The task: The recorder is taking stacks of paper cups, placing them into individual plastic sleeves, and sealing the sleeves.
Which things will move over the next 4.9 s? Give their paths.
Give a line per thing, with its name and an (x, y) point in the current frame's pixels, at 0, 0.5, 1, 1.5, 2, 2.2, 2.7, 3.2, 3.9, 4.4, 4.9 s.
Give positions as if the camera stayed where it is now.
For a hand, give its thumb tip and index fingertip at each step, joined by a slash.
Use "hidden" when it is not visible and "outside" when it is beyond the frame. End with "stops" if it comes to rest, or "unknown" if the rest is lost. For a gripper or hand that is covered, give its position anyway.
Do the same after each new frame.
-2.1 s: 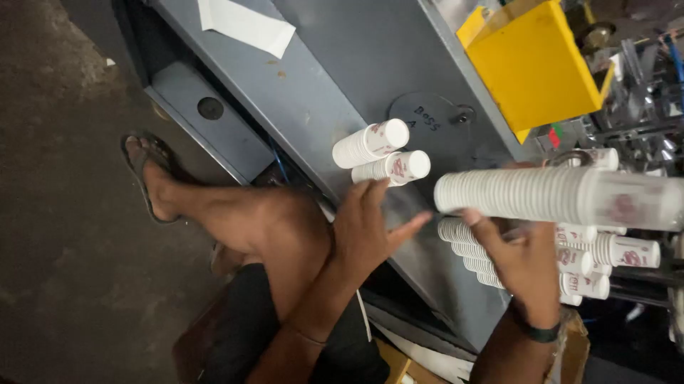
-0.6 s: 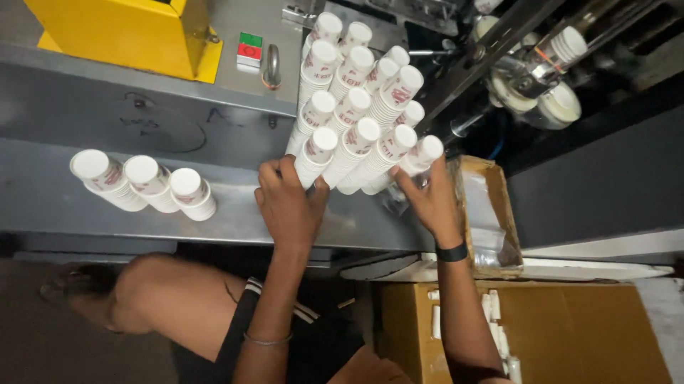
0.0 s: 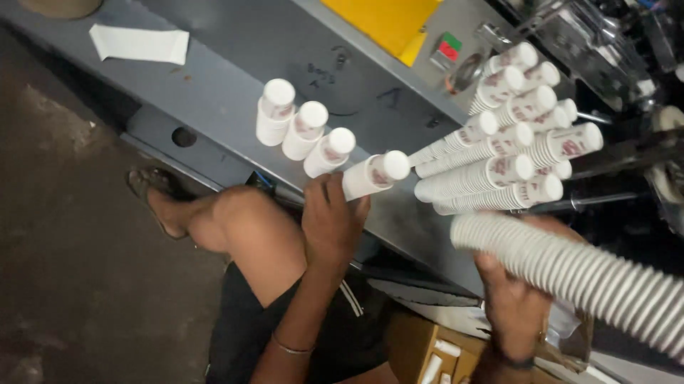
short paper cup stack: (374, 175) (364, 175) (355, 176) stops
tall paper cup stack: (566, 269) (455, 138) (441, 185) (498, 199) (407, 226) (430, 227) (543, 240) hidden hidden hidden hidden
tall paper cup stack: (497, 196) (497, 196) (497, 196) (497, 196) (497, 196) (497, 196) (497, 196) (508, 213) (465, 250) (474, 268) hidden
left hand: (364, 198)/(339, 175) (353, 186)/(323, 162) (387, 219)/(345, 188) (382, 220)/(359, 193) (396, 252)/(379, 217) (394, 247)/(378, 214) (407, 246)/(382, 223) (436, 279)/(425, 261) (416, 272)/(406, 238) (440, 293)/(424, 260) (429, 282)/(426, 257)
right hand: (479, 247)/(494, 222) (356, 176)/(373, 149) (394, 195)/(415, 157) (411, 214)/(436, 177) (394, 236)/(415, 208) (419, 240)/(450, 212) (512, 234)/(556, 224) (506, 209)/(554, 199) (432, 257)/(449, 234) (454, 283)/(479, 259) (457, 280)/(497, 258)

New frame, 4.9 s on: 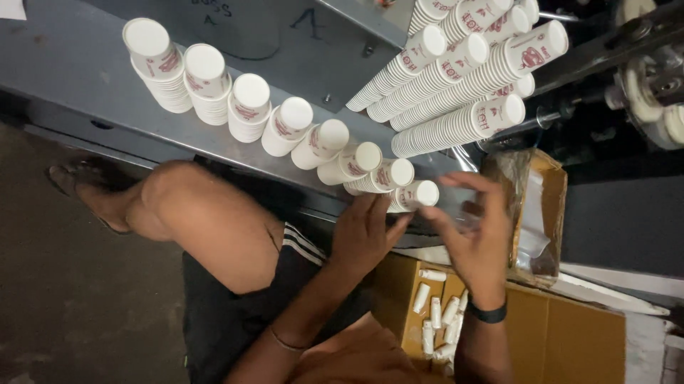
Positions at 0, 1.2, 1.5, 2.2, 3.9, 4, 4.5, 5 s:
short paper cup stack: (411, 196) (398, 203) (398, 203) (398, 203) hidden hidden hidden hidden
clear plastic sleeve: hidden (289, 308) (284, 287) (332, 270) hidden hidden hidden hidden
bunch of clear plastic sleeves: hidden hidden hidden hidden (548, 214) (546, 217) (527, 252) (396, 287)
left hand: (400, 219)/(387, 196) (262, 336)/(252, 302) (271, 323)/(265, 316) (346, 298)/(352, 304) unknown
right hand: (420, 211)/(456, 176) (302, 317)/(302, 298) (292, 314)/(297, 290) (352, 318)/(344, 318) (532, 229)/(546, 217) (534, 228)/(551, 214) (530, 281)/(532, 279) (384, 285)/(399, 236)

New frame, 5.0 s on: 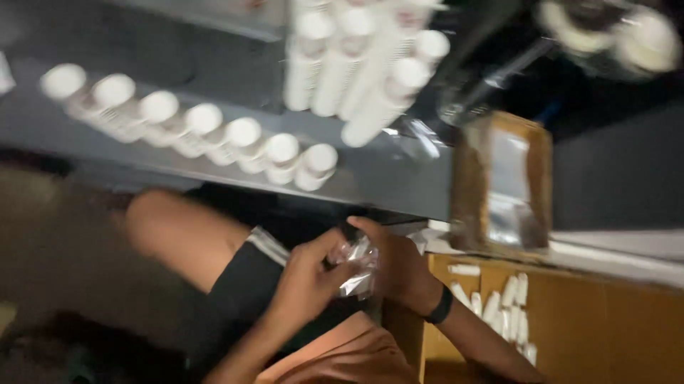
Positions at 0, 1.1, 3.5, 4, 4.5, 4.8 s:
short paper cup stack: (280, 158) (280, 158) (280, 158) (280, 158) (304, 168) (319, 251)
bunch of clear plastic sleeves: (358, 267) (313, 291) hidden (307, 275) (328, 214) (293, 302)
left hand: (356, 257)/(352, 250) (290, 280)/(294, 282) (235, 278)/(236, 293) (282, 279)/(289, 279) (282, 214)/(290, 192) (275, 263)/(270, 246)
right hand: (355, 269)/(359, 217) (306, 300)/(307, 290) unknown

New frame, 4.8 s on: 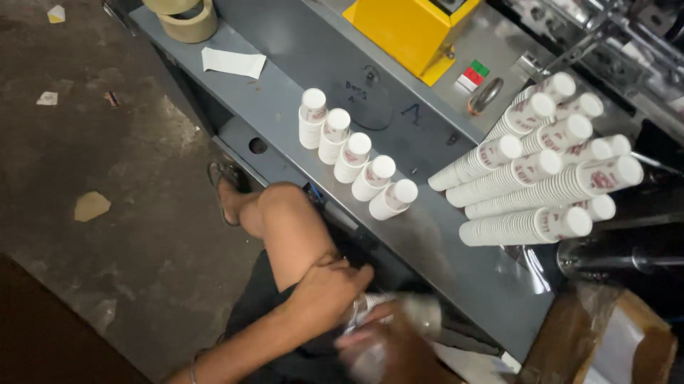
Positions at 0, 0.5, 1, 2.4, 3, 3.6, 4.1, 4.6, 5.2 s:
short paper cup stack: (393, 199) (393, 199) (393, 199) (393, 199) (384, 227) (346, 326) hidden hidden hidden
short paper cup stack: (401, 315) (347, 327) (365, 285) hidden hidden hidden hidden hidden hidden
bunch of clear plastic sleeves: (366, 347) (382, 326) hidden (363, 333) (399, 289) (388, 339) (394, 338) (370, 330) (399, 328)
clear plastic sleeve: hidden hidden hidden (321, 258) (391, 200) (355, 301) hidden hidden hidden
left hand: (360, 302)/(363, 284) (358, 307)/(358, 282) (326, 283)/(327, 288) (338, 308)/(339, 317) (350, 260)/(371, 245) (355, 303)/(365, 283) (379, 340)/(385, 327) (349, 327)/(351, 312) (306, 320)/(307, 316)
right hand: (355, 338)/(352, 319) (362, 306)/(368, 286) (437, 277)/(427, 269) (344, 341)/(335, 330) (403, 268)/(403, 237) (379, 314)/(377, 297) (404, 333)/(385, 291) (352, 341)/(382, 294) (369, 337)/(371, 315)

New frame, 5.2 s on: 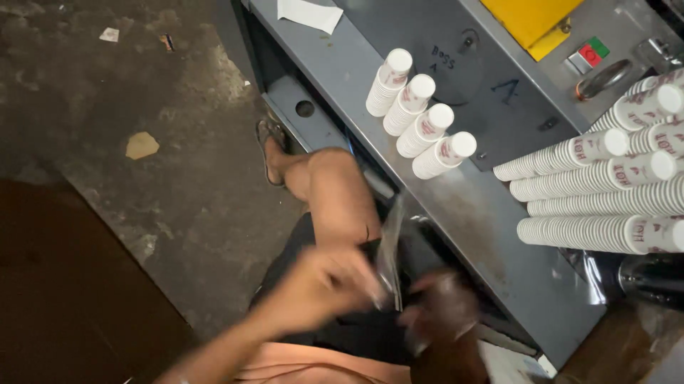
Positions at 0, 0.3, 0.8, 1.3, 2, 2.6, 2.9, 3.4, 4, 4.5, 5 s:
short paper cup stack: (424, 130) (424, 130) (424, 130) (424, 130) (424, 130) (424, 130) (424, 130) (424, 130) (432, 200) (430, 296) hidden
short paper cup stack: (444, 156) (444, 156) (492, 159) (454, 295) hidden hidden hidden hidden hidden hidden hidden
bunch of clear plastic sleeves: (438, 315) (401, 321) (490, 227) (371, 308) (477, 335) (466, 330) (435, 352) (389, 292) (415, 253) (472, 304) (497, 345)
clear plastic sleeve: (390, 251) (400, 253) (477, 171) (446, 294) hidden hidden hidden hidden hidden hidden hidden
clear plastic sleeve: hidden hidden hidden hidden hidden (362, 251) (400, 268) (381, 235) (433, 196) (421, 261) hidden
left hand: (366, 291)/(369, 288) (389, 253)/(393, 249) (438, 213)/(468, 195) (405, 255)/(406, 234) (436, 297)/(445, 294) (334, 217)/(337, 223) (376, 306)/(374, 298) (397, 280)/(390, 282) (394, 217)/(410, 191) (416, 276)/(423, 243) (442, 300)/(453, 305)
right hand: (405, 315)/(411, 295) (386, 311)/(387, 298) (499, 210)/(502, 190) (382, 296)/(384, 286) (458, 343)/(476, 273) (453, 317)/(454, 311) (415, 338)/(422, 317) (389, 293)/(391, 283) (412, 241)/(416, 235) (455, 273)/(455, 247) (472, 347)/(492, 287)

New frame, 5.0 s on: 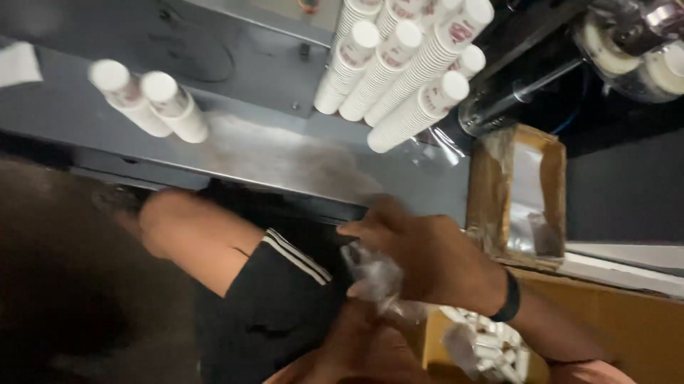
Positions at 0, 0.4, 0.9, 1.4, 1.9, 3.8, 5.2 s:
bunch of clear plastic sleeves: (376, 277) (374, 293) (342, 316) (297, 260) (233, 158) hidden hidden
clear plastic sleeve: hidden hidden (312, 238) (243, 197) (184, 82) hidden hidden
left hand: (322, 266)/(340, 260) (373, 286)/(357, 291) (326, 295)/(307, 299) (283, 224)/(291, 234) (196, 155)/(196, 128) (213, 147)/(182, 87) (194, 116)/(140, 106)
right hand: (359, 293)/(349, 230) (350, 310)/(363, 267) (325, 299)/(322, 291) (283, 251)/(285, 238) (224, 125)/(214, 110) outside (241, 139)/(256, 108)

